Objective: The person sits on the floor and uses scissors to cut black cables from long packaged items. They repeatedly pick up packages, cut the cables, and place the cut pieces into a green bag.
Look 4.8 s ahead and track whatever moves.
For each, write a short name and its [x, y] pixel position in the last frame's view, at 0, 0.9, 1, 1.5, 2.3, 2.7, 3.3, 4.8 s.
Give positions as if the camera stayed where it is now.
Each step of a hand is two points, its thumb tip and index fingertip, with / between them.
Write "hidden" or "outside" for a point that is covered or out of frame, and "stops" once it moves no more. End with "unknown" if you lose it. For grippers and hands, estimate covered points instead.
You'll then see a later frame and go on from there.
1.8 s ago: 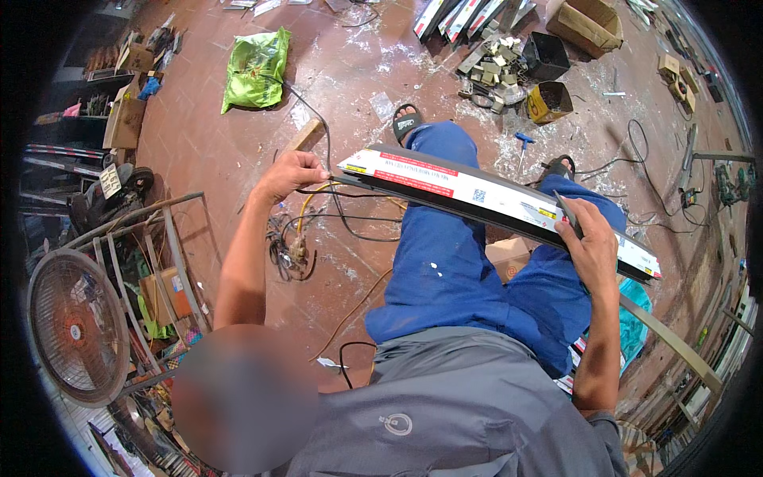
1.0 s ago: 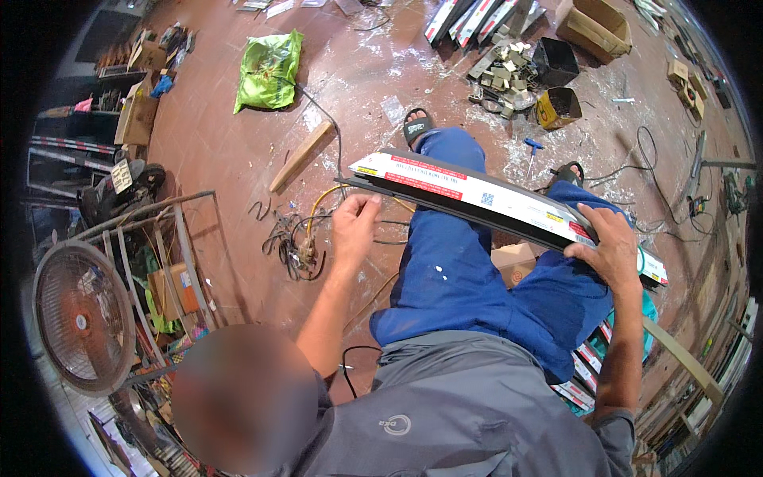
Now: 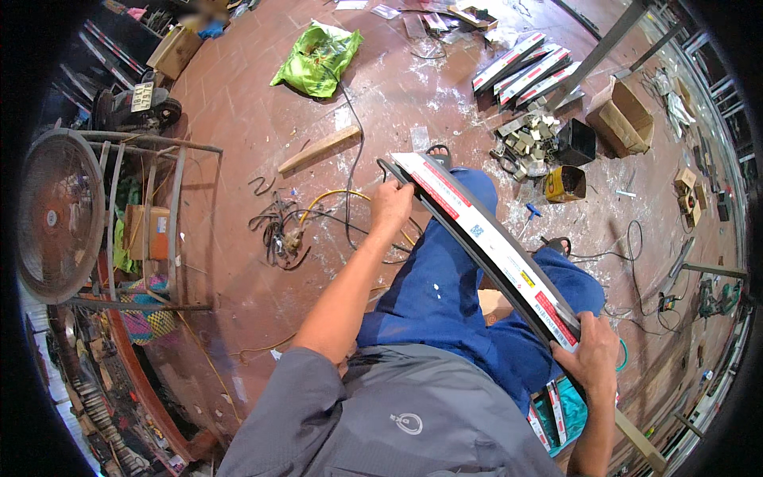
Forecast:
long dark metal profile with white and red label: [498, 252] [502, 257] [503, 256] [498, 246] [494, 256] [497, 254] [519, 268] [521, 261]
green-handled scissors: [618, 351] [623, 361] [625, 362] [613, 362] [620, 344] [595, 342] [565, 338] [564, 337]
long black rubber seal strip: [351, 197] [346, 202] [346, 202] [340, 220] [340, 221] [369, 180] [404, 175] [355, 203]
left hand: [410, 183]/[407, 194] [408, 185]/[402, 192] [411, 185]/[403, 192] [450, 220]/[440, 231] [548, 343]/[544, 361] [535, 296]/[538, 268] [515, 281]/[527, 243] [530, 291]/[537, 260]
right hand: [558, 348]/[583, 326] [563, 358]/[583, 315] [563, 361]/[584, 316] [554, 357]/[576, 312] [562, 351]/[579, 304] [564, 333]/[576, 303] [555, 338]/[564, 327] [565, 337]/[566, 327]

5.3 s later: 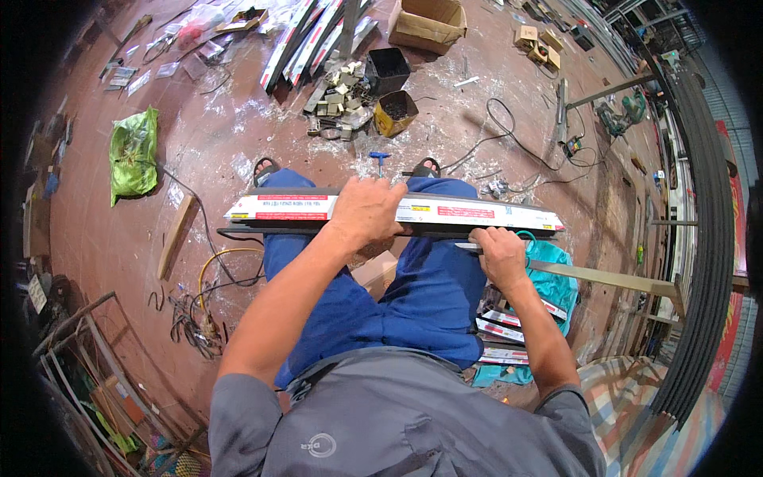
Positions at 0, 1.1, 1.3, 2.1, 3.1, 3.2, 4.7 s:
long dark metal profile with white and red label: [393, 212] [367, 204] [373, 210] [390, 208] [386, 214] [386, 215] [399, 215]
green-handled scissors: [483, 247] [548, 240] [544, 242] [528, 247] [562, 258] [561, 259] [522, 262]
long black rubber seal strip: [215, 244] [183, 259] [199, 232] [215, 228] stops
left hand: [403, 230]/[401, 191] [379, 232]/[373, 188] [362, 227]/[364, 186] [365, 230]/[365, 183] [356, 236]/[358, 189] [357, 236]/[359, 189] [367, 231]/[379, 191]
right hand: [481, 244]/[477, 239] [550, 239]/[544, 231] [545, 244]/[544, 231] [523, 243]/[524, 235] [551, 246]/[549, 242] [550, 246]/[547, 243] [542, 234]/[532, 239]

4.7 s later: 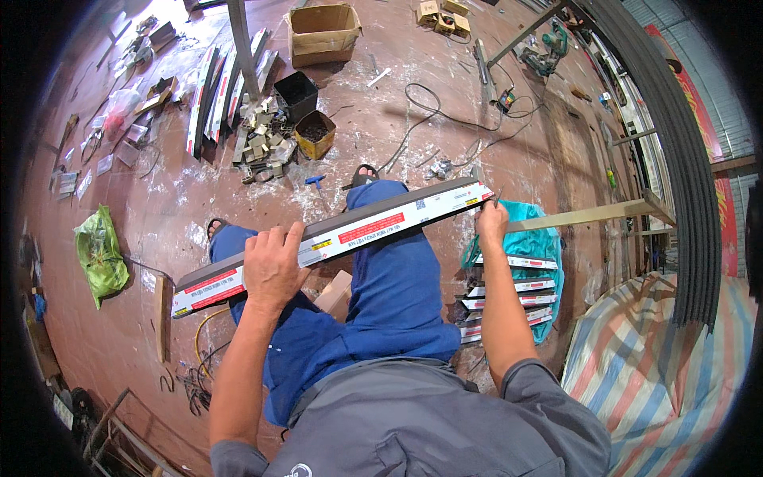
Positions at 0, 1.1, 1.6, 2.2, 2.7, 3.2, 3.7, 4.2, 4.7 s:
long dark metal profile with white and red label: [328, 238] [324, 244] [305, 250] [300, 248] [295, 254] [314, 248] [314, 249] [314, 248] [324, 328]
green-handled scissors: [479, 234] [493, 237] [499, 225] [493, 222] [494, 214] [482, 236] [488, 239] [488, 235] [488, 225]
long black rubber seal strip: [161, 274] [161, 274] [161, 274] [157, 316] [163, 320] [169, 317] [167, 319] [167, 320] [167, 313]
left hand: [305, 263]/[299, 224] [304, 273]/[290, 233] [213, 274]/[208, 272] [166, 307]/[170, 308] [155, 315]/[161, 319] [161, 317]/[165, 314] stops
right hand: [488, 200]/[481, 208] [497, 202]/[497, 204] [495, 201]/[501, 199] [495, 197]/[499, 196] [484, 186]/[489, 190] [491, 204]/[485, 207] [494, 208]/[490, 211] [494, 201]/[490, 207] [492, 189]/[484, 200]

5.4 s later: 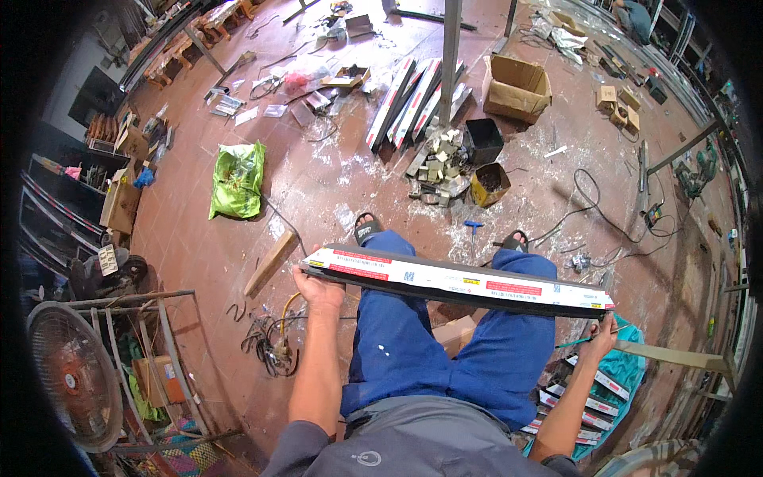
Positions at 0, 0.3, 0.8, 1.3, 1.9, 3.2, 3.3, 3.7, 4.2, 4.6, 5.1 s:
long dark metal profile with white and red label: [453, 284] [460, 282] [459, 279] [459, 281] [469, 284] [450, 279] [459, 276] [456, 287] [454, 303] [406, 219] [326, 210]
green-handled scissors: [590, 337] [615, 332] [611, 337] [607, 343] [601, 344] [599, 333] [598, 333] [597, 332] [562, 367] [562, 372] [535, 331]
long black rubber seal strip: [300, 248] [297, 241] [303, 234] [309, 226] [310, 227] [294, 262] [338, 294] stops
left hand: [291, 264]/[318, 247] [289, 266]/[326, 238] [288, 256]/[326, 234] [281, 255]/[317, 231] [281, 254]/[319, 231] [298, 267]/[304, 270] [298, 269]/[298, 269] [350, 293]/[361, 249] [422, 324]/[415, 294] [405, 210]/[413, 231] [315, 193]/[331, 204]
right hand: [614, 314]/[609, 315] [616, 315]/[612, 320] [624, 321]/[621, 321] [609, 320]/[607, 323] [612, 318]/[608, 321] [614, 312]/[608, 313] [614, 311]/[609, 312] [612, 308]/[606, 305] [574, 349]/[569, 348] [576, 361]/[568, 354] [554, 329]/[532, 310]

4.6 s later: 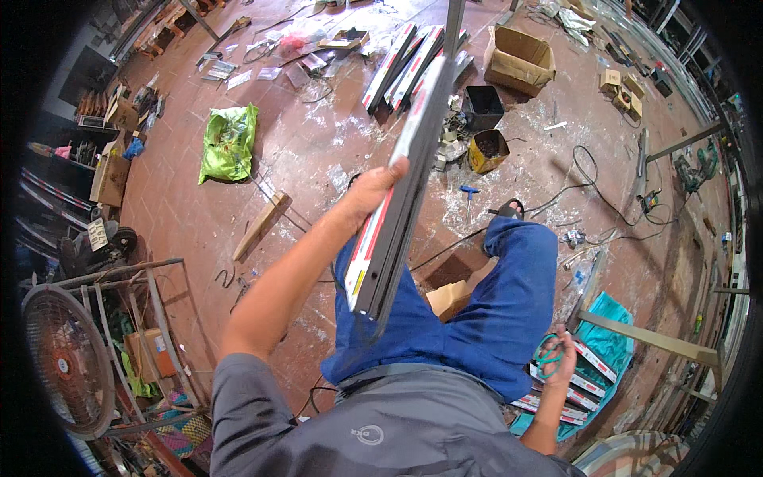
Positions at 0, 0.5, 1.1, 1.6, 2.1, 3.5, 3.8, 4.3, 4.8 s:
long dark metal profile with white and red label: [405, 173] [320, 164] [403, 182] [424, 190] [425, 193] stops
green-handled scissors: [556, 346] [536, 298] [463, 288] [472, 305] [485, 333] [472, 339] [472, 339] [470, 336] [474, 341]
long black rubber seal strip: [298, 223] [298, 223] [298, 223] [298, 223] [298, 223] [342, 268] [342, 270] [340, 271] [334, 271]
left hand: [406, 163]/[412, 187] [311, 145]/[327, 158] [406, 185]/[403, 190] [422, 196]/[430, 202] [428, 230]/[431, 228] [432, 260]/[425, 250] [433, 261]/[425, 250] [431, 262]/[424, 250] [431, 267]/[427, 256]
right hand: [570, 335]/[562, 327] [555, 296]/[532, 276] [475, 285]/[444, 298] [480, 302]/[454, 313] [485, 341]/[473, 348] [470, 345]/[464, 357] [468, 344]/[462, 355] [465, 339]/[468, 360] [464, 352]/[473, 363]

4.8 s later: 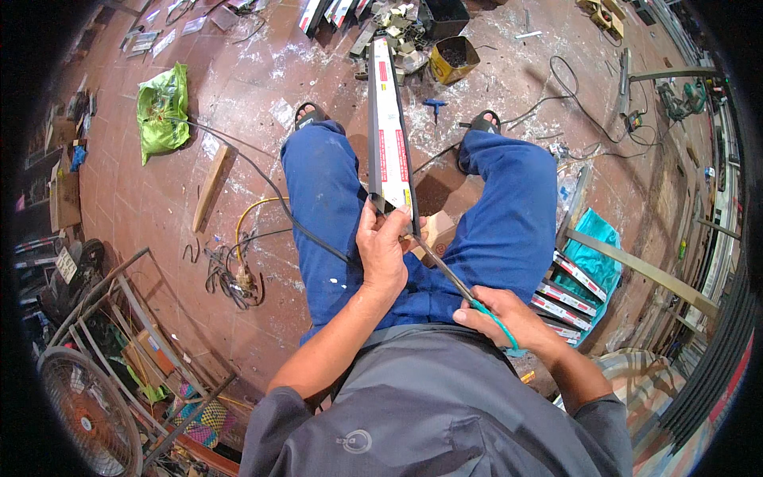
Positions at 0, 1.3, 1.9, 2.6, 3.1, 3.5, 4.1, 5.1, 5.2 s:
long dark metal profile with white and red label: [389, 122] outside [317, 4] outside stops
green-handled scissors: [467, 295] [502, 112] [462, 105] [437, 102] [431, 122] [452, 258] [437, 281] [440, 293] [438, 287]
long black rubber seal strip: [294, 221] [224, 137] [224, 137] [267, 173] [229, 124] [276, 178] [257, 210] [261, 227] [258, 219]
left hand: [403, 209]/[396, 194] [293, 31]/[305, 32] [321, 28]/[315, 35] [285, 171]/[279, 175] [276, 108]/[283, 110] [377, 216]/[381, 212] [368, 250]/[370, 246] [377, 262]/[378, 261] [376, 258]/[377, 257]
right hand: [457, 313]/[468, 319] [487, 122]/[492, 122] [447, 117]/[452, 116] [422, 115]/[433, 116] [416, 141]/[419, 128] [476, 280]/[432, 263] [438, 321]/[423, 281] [439, 333]/[430, 289] [437, 329]/[429, 285]

